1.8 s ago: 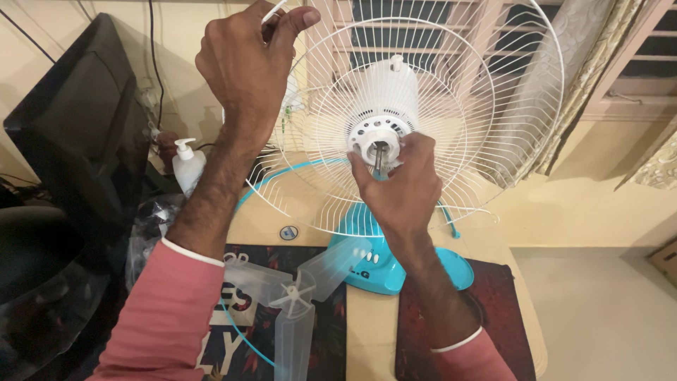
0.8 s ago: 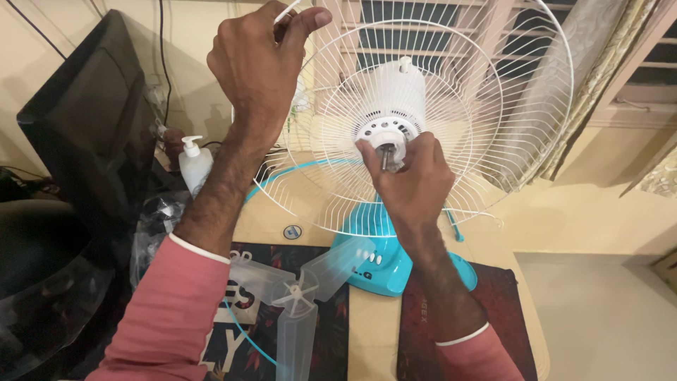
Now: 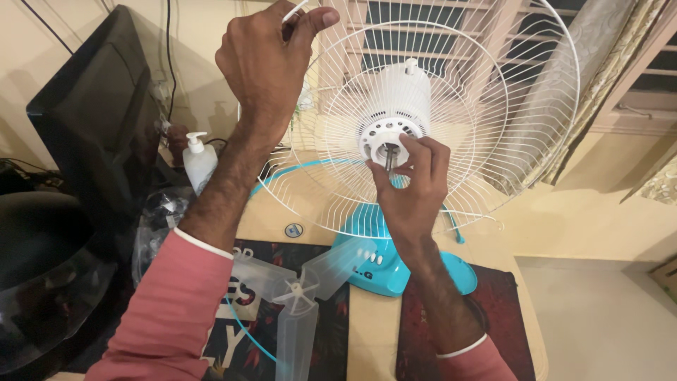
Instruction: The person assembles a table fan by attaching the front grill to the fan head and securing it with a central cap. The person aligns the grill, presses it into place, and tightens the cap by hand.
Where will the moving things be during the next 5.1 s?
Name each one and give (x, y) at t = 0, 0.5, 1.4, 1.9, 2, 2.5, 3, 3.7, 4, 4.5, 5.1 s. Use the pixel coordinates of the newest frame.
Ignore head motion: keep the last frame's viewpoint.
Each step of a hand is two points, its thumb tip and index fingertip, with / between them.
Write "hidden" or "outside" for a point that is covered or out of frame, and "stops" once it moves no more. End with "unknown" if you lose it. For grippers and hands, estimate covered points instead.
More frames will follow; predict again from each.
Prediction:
teal table fan body with white motor: (381, 195) (381, 195) (381, 195) (381, 182) (379, 181) (365, 173) (388, 171) (454, 220) (449, 227) (450, 222) (445, 223)
white wire fan grill with perforated hub: (403, 121) (404, 121) (400, 118) (369, 115) (361, 112) (311, 113) (319, 106) (365, 192) (353, 208) (355, 206) (356, 200)
white plastic locking cap: (390, 152) (390, 152) (474, 266) (404, 206) hidden hidden hidden hidden hidden hidden hidden
left hand: (334, 9)/(304, 34) (330, 11)/(308, 28) (312, 10)/(302, 17) (254, 9)/(251, 20) (239, 12)/(235, 23) (186, 42)/(177, 53) (172, 49)/(171, 63) (256, 145)/(259, 167) (256, 169)/(258, 189) (254, 189)/(259, 199) (262, 197)/(269, 203)
right hand: (371, 162)/(402, 134) (364, 155)/(407, 147) (451, 254)/(477, 249) (372, 211)/(395, 184) (361, 209)/(390, 178) (367, 206)/(378, 169) (400, 199)/(398, 167) (453, 231)/(433, 201) (459, 230)/(438, 201) (463, 229)/(437, 205) (457, 235)/(437, 215)

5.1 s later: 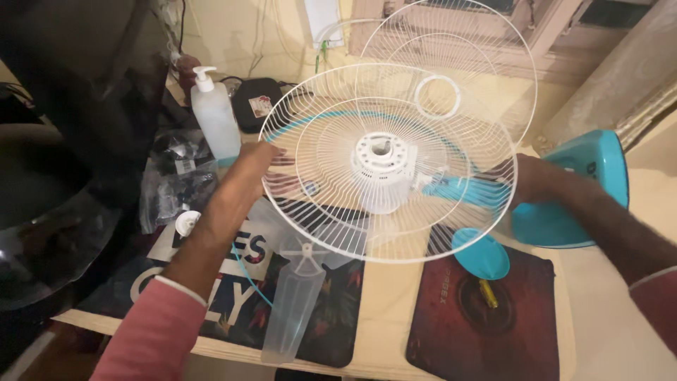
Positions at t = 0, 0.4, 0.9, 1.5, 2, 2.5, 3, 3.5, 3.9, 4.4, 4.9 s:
left hand: (276, 147)/(284, 154) (345, 157)/(323, 108) (389, 167)/(393, 140) (377, 161)/(367, 111) (382, 163)/(368, 117) (375, 157)/(372, 120) (370, 154)/(372, 119) (369, 152)/(373, 124) (354, 158)/(370, 126) (365, 152)/(372, 123) (364, 154)/(373, 122)
right hand: (498, 207)/(476, 182) (495, 200)/(479, 178) (497, 119)/(511, 60) (376, 175)/(359, 137) (383, 170)/(368, 134) (384, 163)/(370, 130) (387, 165)/(373, 132) (387, 162)/(375, 130) (378, 166)/(371, 136) (384, 160)/(373, 132) (390, 157)/(372, 126)

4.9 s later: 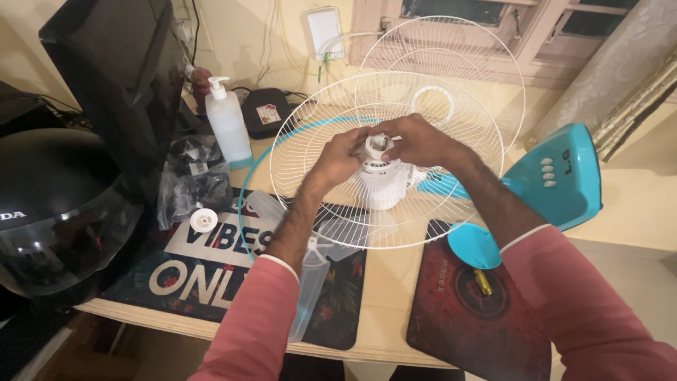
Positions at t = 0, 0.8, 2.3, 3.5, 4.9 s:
left hand: (363, 158)/(370, 130) (365, 159)/(368, 130) (371, 162)/(365, 126) (361, 155)/(359, 122) (359, 159)/(359, 123)

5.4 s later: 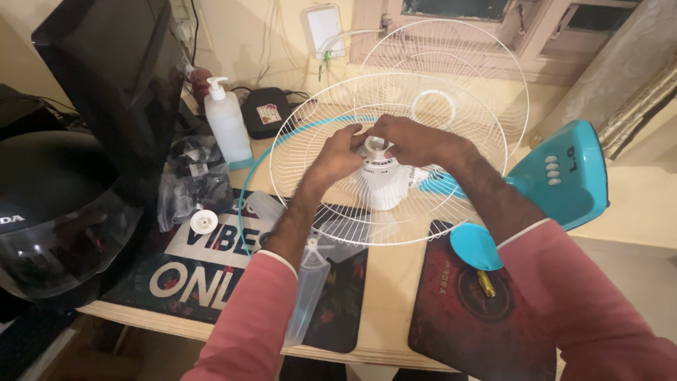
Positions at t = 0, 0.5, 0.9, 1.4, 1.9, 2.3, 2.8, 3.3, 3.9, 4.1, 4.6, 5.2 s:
white plastic locking cap: (376, 144) (376, 144) (376, 145) (377, 145) (376, 140) (380, 142) (392, 130) (391, 124) (383, 139) stops
left hand: (357, 158)/(357, 124) (366, 160)/(358, 130) (356, 162)/(359, 131) (360, 162)/(355, 124) (361, 160)/(357, 131) (359, 160)/(361, 131) (363, 164)/(366, 129) (375, 165)/(376, 139) (373, 161)/(367, 140) (369, 157)/(366, 143) (361, 152)/(365, 141) (367, 143)/(366, 138)
right hand: (388, 159)/(361, 139) (379, 163)/(366, 139) (382, 165)/(362, 142) (376, 166)/(365, 144) (366, 159)/(388, 139) (375, 163)/(386, 134) (398, 119)/(379, 125) (393, 117)/(384, 123) (389, 158)/(380, 129) stops

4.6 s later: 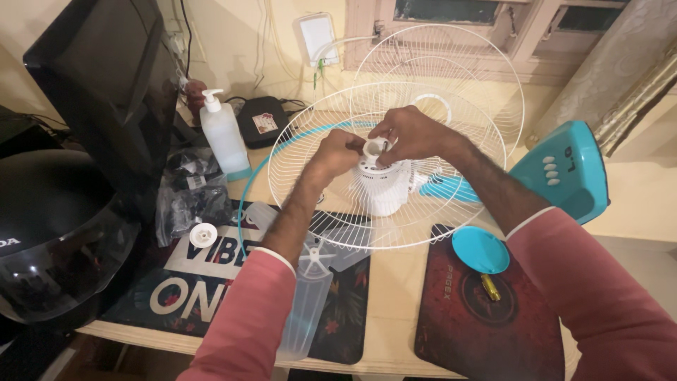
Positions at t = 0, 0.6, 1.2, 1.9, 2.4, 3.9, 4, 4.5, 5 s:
right hand: (385, 167)/(373, 138) (383, 166)/(375, 137) (379, 167)/(372, 142) (382, 168)/(373, 143) (381, 167)/(372, 143) (386, 161)/(368, 131) (390, 161)/(368, 138) (373, 163)/(377, 124) (391, 162)/(371, 119)

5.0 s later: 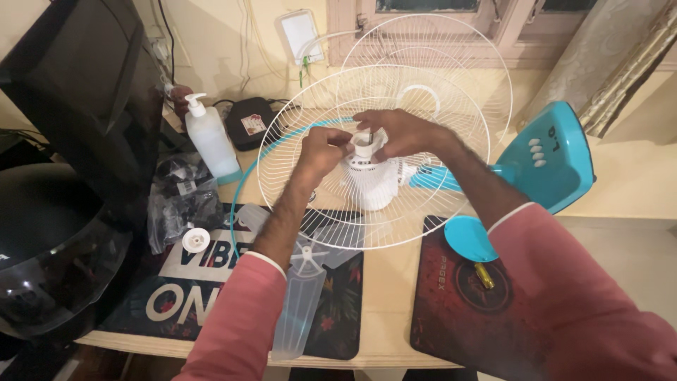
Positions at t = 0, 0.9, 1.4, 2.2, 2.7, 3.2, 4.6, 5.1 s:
white plastic locking cap: (367, 141) (365, 141) (366, 140) (364, 140) (364, 131) (371, 120) (365, 139) (365, 140)
left hand: (350, 148)/(350, 137) (349, 150)/(350, 140) (350, 150)/(351, 137) (368, 159)/(352, 137) (360, 156)/(353, 126) (359, 129)/(355, 118) (355, 156)/(356, 134) (364, 154)/(356, 137)
right hand: (378, 157)/(355, 114) (362, 162)/(359, 119) (370, 162)/(357, 112) (373, 151)/(362, 121) (373, 146)/(354, 113) (376, 115)/(363, 115) (375, 151)/(370, 122) (371, 151)/(368, 124)

